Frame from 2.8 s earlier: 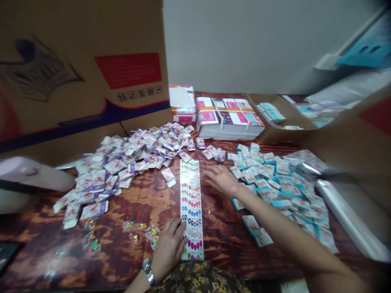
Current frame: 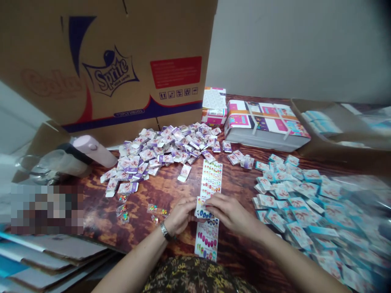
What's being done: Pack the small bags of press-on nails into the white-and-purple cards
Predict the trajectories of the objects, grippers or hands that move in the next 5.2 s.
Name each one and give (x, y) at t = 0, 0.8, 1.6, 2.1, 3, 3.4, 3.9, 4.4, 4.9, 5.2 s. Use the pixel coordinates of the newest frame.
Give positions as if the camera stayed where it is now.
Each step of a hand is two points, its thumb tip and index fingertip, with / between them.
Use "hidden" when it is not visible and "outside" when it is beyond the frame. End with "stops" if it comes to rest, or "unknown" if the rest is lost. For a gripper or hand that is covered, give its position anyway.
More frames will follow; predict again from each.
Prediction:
white-and-purple card box: (185, 173) (185, 173) (185, 173) (185, 173) (185, 173) (185, 171) (183, 185) (184, 193) (184, 198) (187, 197)
nail sticker sheet: (206, 209) (191, 211) (185, 196) (178, 190) (170, 189) (175, 198) (197, 187) (193, 193) (190, 198) hidden
small bag of press-on nails: hidden hidden (169, 191) (169, 191) hidden hidden (195, 185) (189, 195) stops
left hand: (203, 202)/(207, 204) (190, 214)/(193, 206) (166, 223)/(170, 213) (167, 220)/(167, 205) (168, 173)/(171, 170) (183, 176)/(192, 175) (182, 191)/(184, 178) (186, 201)/(187, 185) (182, 203)/(188, 188) (184, 203)/(190, 189)
right hand: (209, 211)/(203, 211) (200, 217)/(191, 213) (188, 198)/(184, 195) (181, 192)/(177, 189) (172, 192)/(170, 192) (181, 198)/(175, 197) (201, 188)/(196, 182) (194, 195)/(188, 193) (191, 199)/(188, 195) (193, 196)/(190, 192)

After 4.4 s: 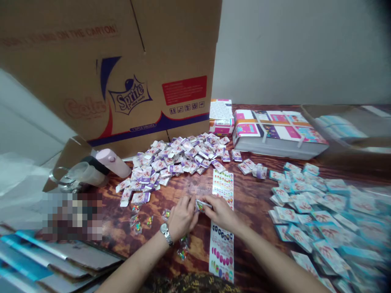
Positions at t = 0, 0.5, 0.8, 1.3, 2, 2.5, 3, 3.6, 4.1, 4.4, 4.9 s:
white-and-purple card box: (194, 204) (194, 209) (197, 208) (201, 207) (202, 206) (198, 206) (224, 197) hidden hidden hidden hidden
nail sticker sheet: hidden hidden hidden hidden hidden hidden (222, 214) (222, 214) (218, 213) (211, 218) (207, 216)
left hand: (197, 212)/(197, 196) (194, 214)/(199, 199) (196, 214)/(201, 199) (196, 216)/(202, 200) (198, 214)/(202, 202) (197, 213)/(198, 196) (213, 219)/(209, 196) (212, 225)/(215, 212) (212, 209)/(215, 212) (210, 208)/(213, 210) (207, 216)/(204, 205)
right hand: (205, 206)/(198, 204) (202, 210)/(199, 205) (204, 207)/(201, 203) (205, 206)/(200, 197) (205, 205)/(203, 196) (204, 206)/(199, 203) (233, 192)/(228, 185) (227, 218)/(221, 201) (226, 209)/(217, 205) (217, 223)/(209, 223) (212, 217)/(205, 210)

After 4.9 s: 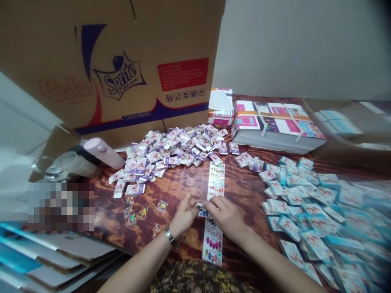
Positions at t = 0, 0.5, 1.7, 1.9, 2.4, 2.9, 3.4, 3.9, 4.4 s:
white-and-purple card box: hidden hidden hidden hidden (200, 161) (190, 186) (177, 191) (183, 199) (187, 204)
nail sticker sheet: (202, 209) (186, 212) (183, 208) (186, 212) (209, 192) (201, 198) (197, 198) (199, 197) (201, 205)
small bag of press-on nails: hidden (178, 230) hidden hidden (209, 189) (203, 198) (196, 198) (198, 197) (199, 205)
left hand: (203, 209)/(200, 198) (175, 226)/(178, 221) (190, 174)/(193, 166) (204, 159)/(207, 154) (197, 164)/(196, 155) (194, 192)/(190, 178) (178, 194)/(176, 187) (180, 205)/(183, 190) (186, 212)/(188, 194)
right hand: (208, 210)/(201, 203) (191, 213)/(191, 214) (190, 208)/(186, 209) (192, 211)/(189, 211) (211, 189)/(206, 190) (203, 194)/(199, 197) (197, 194)/(192, 196) (200, 195)/(198, 200) (197, 203)/(199, 206)

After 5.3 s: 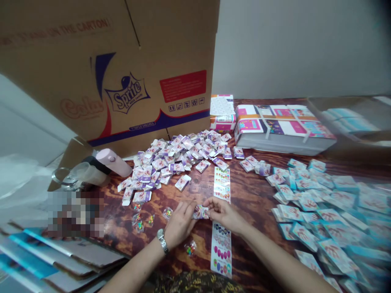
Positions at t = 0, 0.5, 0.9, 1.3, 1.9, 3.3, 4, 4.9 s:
white-and-purple card box: (199, 212) (203, 212) (203, 207) (204, 208) (200, 209) (254, 179) stops
nail sticker sheet: hidden hidden hidden hidden hidden (221, 205) (214, 211) (188, 249)
left hand: (195, 218)/(201, 204) (198, 220)/(205, 204) (200, 217)/(205, 206) (200, 216)/(204, 204) (199, 214)/(200, 198) (215, 214)/(216, 207) (211, 212)/(214, 208) (178, 213)/(176, 211)
right hand: (206, 213)/(204, 207) (207, 211)/(204, 204) (209, 209)/(205, 201) (207, 207)/(205, 198) (207, 208)/(200, 204) (232, 202)/(223, 196) (216, 211)/(211, 200) (195, 254)/(190, 251)

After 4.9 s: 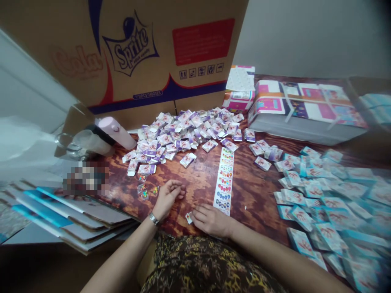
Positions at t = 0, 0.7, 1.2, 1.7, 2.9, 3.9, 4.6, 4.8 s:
white-and-purple card box: (188, 160) (190, 158) (197, 178) (200, 187) (201, 189) (205, 189) (205, 186) (206, 186)
nail sticker sheet: (190, 217) (194, 198) (207, 177) (210, 188) (209, 188) hidden hidden hidden
small bag of press-on nails: hidden hidden (205, 176) (209, 189) (208, 188) hidden hidden hidden
left hand: (183, 187)/(181, 185) (193, 164)/(190, 154) (197, 184)/(199, 169) (195, 193)/(204, 181) (200, 196)/(204, 181) (202, 196)/(208, 184) (201, 193)/(208, 178) (201, 193)/(207, 177)
right hand: (197, 222)/(191, 218) (201, 199)/(197, 199) (210, 177)/(209, 182) (210, 187)/(210, 186) (215, 188)/(208, 190) (214, 190)/(211, 187) (210, 186)/(207, 184) (211, 186)/(207, 185)

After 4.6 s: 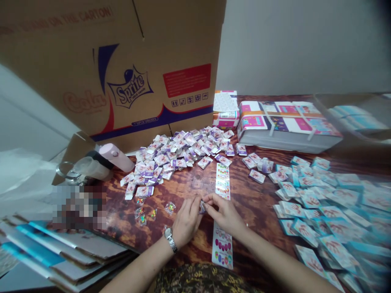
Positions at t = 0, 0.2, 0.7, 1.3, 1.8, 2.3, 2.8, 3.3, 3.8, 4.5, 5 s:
white-and-purple card box: (202, 205) (202, 205) (203, 202) (203, 204) (203, 205) (210, 209) hidden hidden hidden hidden hidden
nail sticker sheet: hidden hidden hidden hidden hidden hidden (224, 204) (224, 204) (224, 204) (218, 209) (214, 207)
left hand: (199, 213)/(204, 197) (199, 213)/(203, 196) (200, 213)/(204, 200) (199, 212)/(204, 198) (200, 212)/(202, 193) (207, 211)/(203, 189) (225, 239)/(226, 218) (224, 237)/(224, 211) (218, 217)/(214, 195) (211, 199)/(211, 198) (214, 210)/(213, 202)
right hand: (206, 205)/(203, 203) (207, 205)/(204, 205) (210, 204)/(206, 197) (210, 204)/(204, 195) (208, 203)/(204, 201) (213, 212)/(207, 198) (241, 198)/(237, 183) (228, 206)/(222, 200) (228, 211)/(222, 200) (223, 220)/(214, 220) (220, 208)/(213, 203)

